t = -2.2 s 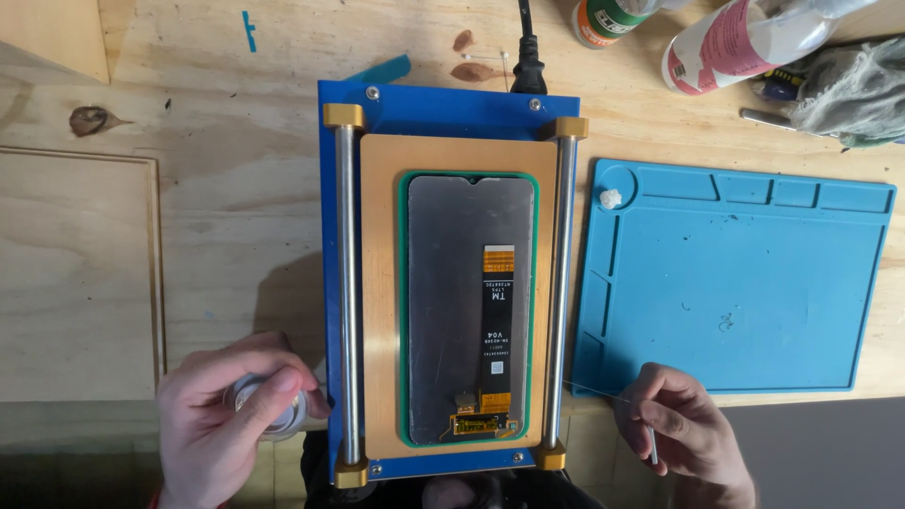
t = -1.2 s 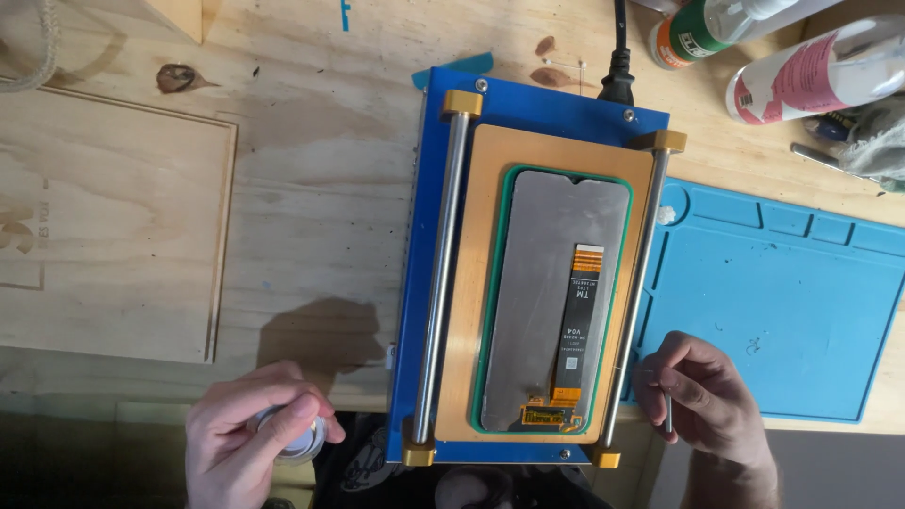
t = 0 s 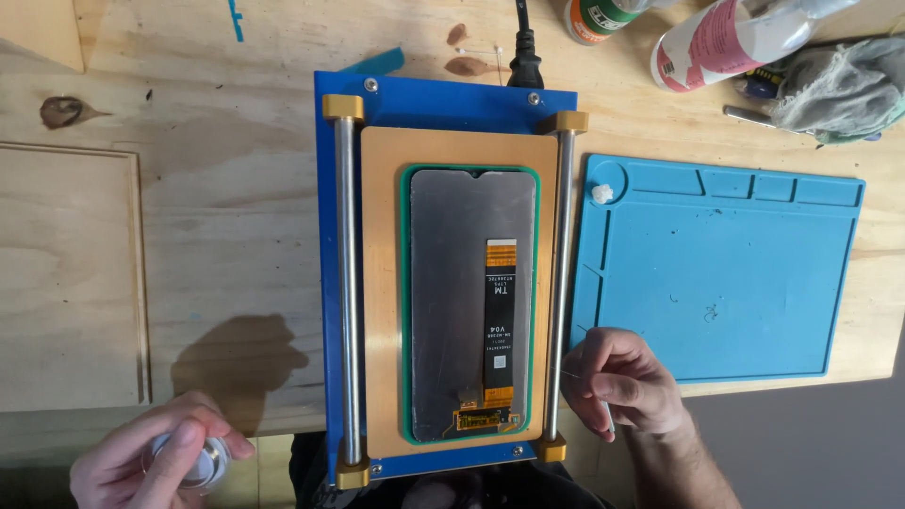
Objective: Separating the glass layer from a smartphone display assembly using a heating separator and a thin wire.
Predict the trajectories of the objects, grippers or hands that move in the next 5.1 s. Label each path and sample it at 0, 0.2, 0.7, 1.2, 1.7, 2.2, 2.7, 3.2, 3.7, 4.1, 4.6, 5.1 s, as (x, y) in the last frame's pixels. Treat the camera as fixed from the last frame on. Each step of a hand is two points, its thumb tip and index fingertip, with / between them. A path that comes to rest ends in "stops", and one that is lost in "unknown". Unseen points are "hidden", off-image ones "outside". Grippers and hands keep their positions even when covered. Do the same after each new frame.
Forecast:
small round wire spool: (187, 460) (192, 453) (209, 438) (235, 431) (264, 415) (268, 446) (247, 473) (222, 485) (192, 502) (181, 501) (203, 480) (215, 466)
small white stick wire handle: (607, 417) (613, 424) (620, 437) (627, 449) (636, 461) (642, 429) (638, 414) (624, 408) (607, 407) (602, 415) (606, 437) (614, 448)
thin cutting wire: (571, 375) (575, 379) (573, 390) (578, 401) (579, 407) (583, 389) (574, 378) (575, 373) (566, 377) (563, 382) (567, 397) (572, 406)
left hand: (203, 423)/(231, 428) (205, 418)/(227, 415) (225, 408)/(248, 409) (251, 394)/(280, 400) (287, 378)/(310, 384) (292, 408)/(318, 416) (264, 433)/(300, 452) (241, 443)/(276, 451) (212, 463)/(242, 472) (203, 457)/(237, 477) (220, 443)/(254, 454) (230, 432)/(266, 438)
right hand: (592, 381)/(594, 393) (593, 388)/(595, 400) (603, 405)/(603, 414) (612, 417)/(612, 428) (622, 424)/(623, 438) (636, 391)/(634, 406) (631, 377)/(633, 394) (614, 371)/(621, 386) (595, 376)/(602, 387) (595, 385)/(594, 397) (593, 408)/(592, 418) (603, 419)/(603, 429)

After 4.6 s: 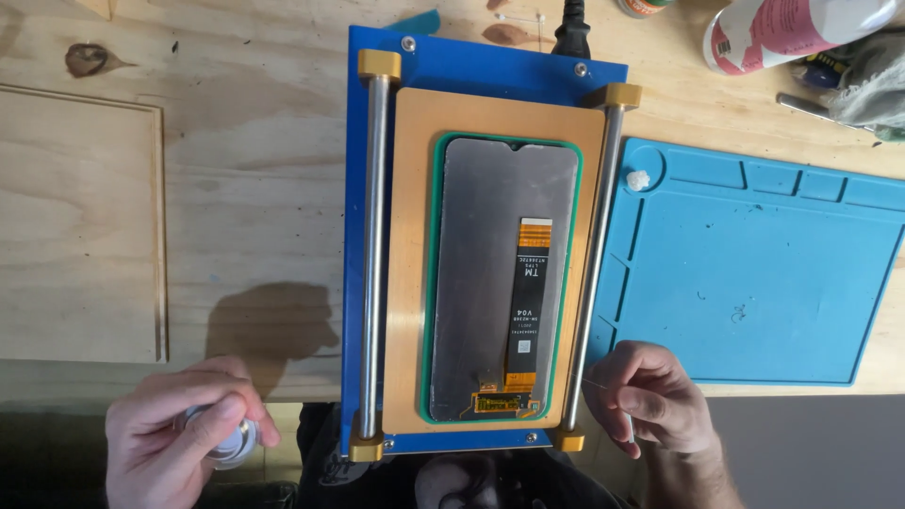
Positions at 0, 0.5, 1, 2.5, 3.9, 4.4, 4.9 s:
small round wire spool: (221, 437) (233, 424) (251, 415) (275, 441) (194, 474) (190, 451) (212, 433)
small white stick wire handle: (629, 427) (635, 439) (644, 452) (672, 419) (624, 398) (626, 417) (640, 425)
thin cutting wire: (594, 383) (598, 393) (603, 403) (612, 379) (593, 378) (592, 391) (593, 389)
left hand: (238, 402)/(271, 416) (248, 392)/(284, 401) (273, 378)/(306, 395) (295, 400)/(326, 422) (208, 438)/(241, 446) (201, 414)/(229, 419) (219, 397)/(254, 414)
right hand: (617, 396)/(615, 407) (625, 408)/(624, 419) (634, 417)/(633, 430) (663, 382)/(666, 400) (609, 369)/(613, 375) (605, 388)/(607, 396) (615, 396)/(616, 405)

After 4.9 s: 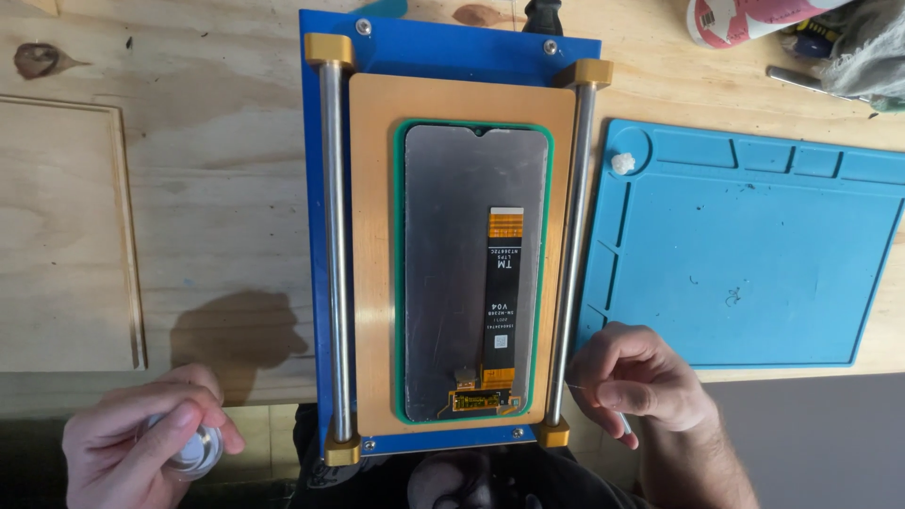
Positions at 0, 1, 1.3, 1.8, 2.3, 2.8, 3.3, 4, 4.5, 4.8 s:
small round wire spool: (184, 445) (213, 423) (235, 417) (245, 440) (250, 469) (259, 493) (245, 507) outside (169, 496) (174, 492)
small white stick wire handle: (624, 421) (651, 449) (664, 453) (720, 391) (694, 368) (692, 373) (682, 381) (645, 398) (633, 405) (649, 406)
thin cutting wire: (574, 386) (592, 408) (597, 410) (644, 368) (614, 360) (613, 363) (605, 367) (582, 374) stops
left hand: (190, 409)/(229, 424) (225, 390)/(260, 395) (252, 383)/(283, 390) (272, 410)/(302, 415) (269, 440)/(304, 444) (279, 456)/(315, 458) (261, 473)/(300, 476) (191, 485)/(229, 490) (193, 468)/(216, 468) (196, 467)/(224, 457)
right hand: (598, 392)/(600, 402) (627, 416)/(628, 429) (641, 422)/(641, 434) (700, 356)/(703, 375) (674, 333)/(675, 352) (673, 339)/(674, 355) (663, 349)/(667, 365) (622, 368)/(624, 381) (597, 375)/(609, 387) (606, 372)/(617, 388)

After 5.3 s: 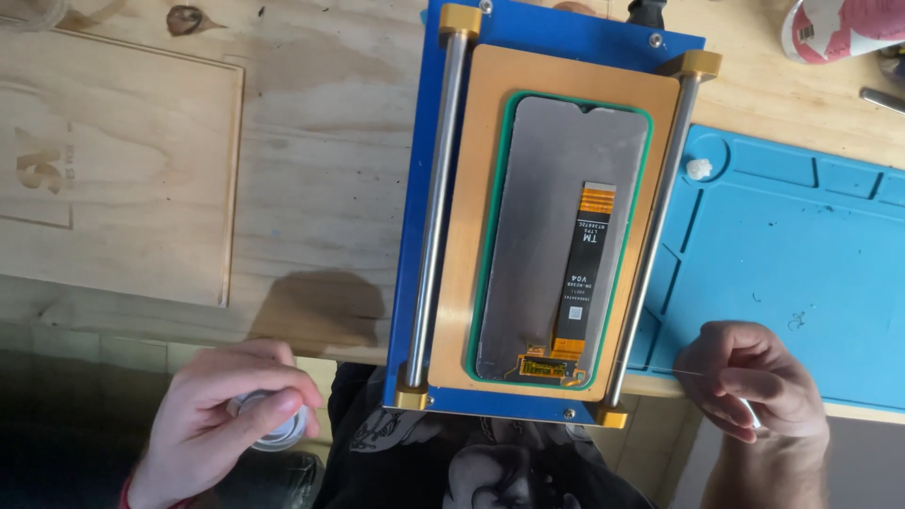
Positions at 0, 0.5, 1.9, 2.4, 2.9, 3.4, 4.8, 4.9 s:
small round wire spool: (271, 420) (307, 444) hidden hidden hidden hidden hidden hidden
small white stick wire handle: (748, 411) (776, 407) (765, 372) (761, 357) (734, 392) (738, 400) (704, 397) (700, 400)
thin cutting wire: (665, 370) (686, 365) (675, 348) (676, 344) (668, 344) (660, 349) (643, 348) (638, 351)
left hand: (295, 396)/(320, 411) (343, 426)/(350, 444) (462, 457)/(457, 431) (450, 438)/(452, 413) (448, 419)/(451, 399) (446, 414)/(451, 393) (461, 402)/(469, 389) (463, 400)/(470, 386)
right hand: (714, 376)/(715, 397) (748, 370)/(748, 387) (737, 342)/(754, 359) (742, 335)/(755, 354) (720, 349)/(729, 372) (724, 353)/(731, 377) (692, 356)/(697, 371) (685, 358)/(686, 371)

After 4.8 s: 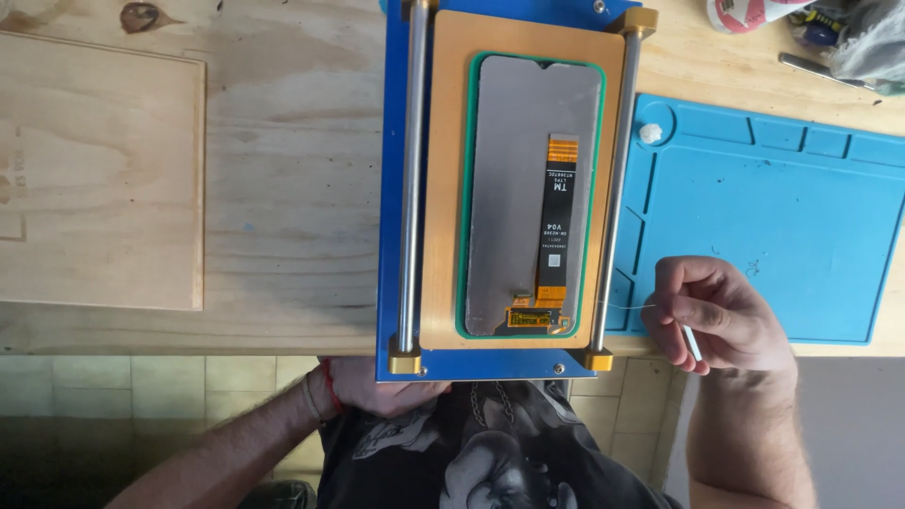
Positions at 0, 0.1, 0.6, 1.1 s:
left hand: (462, 386)/(468, 372) (463, 384)/(468, 369) (391, 319)/(395, 307) (466, 391)/(470, 371)

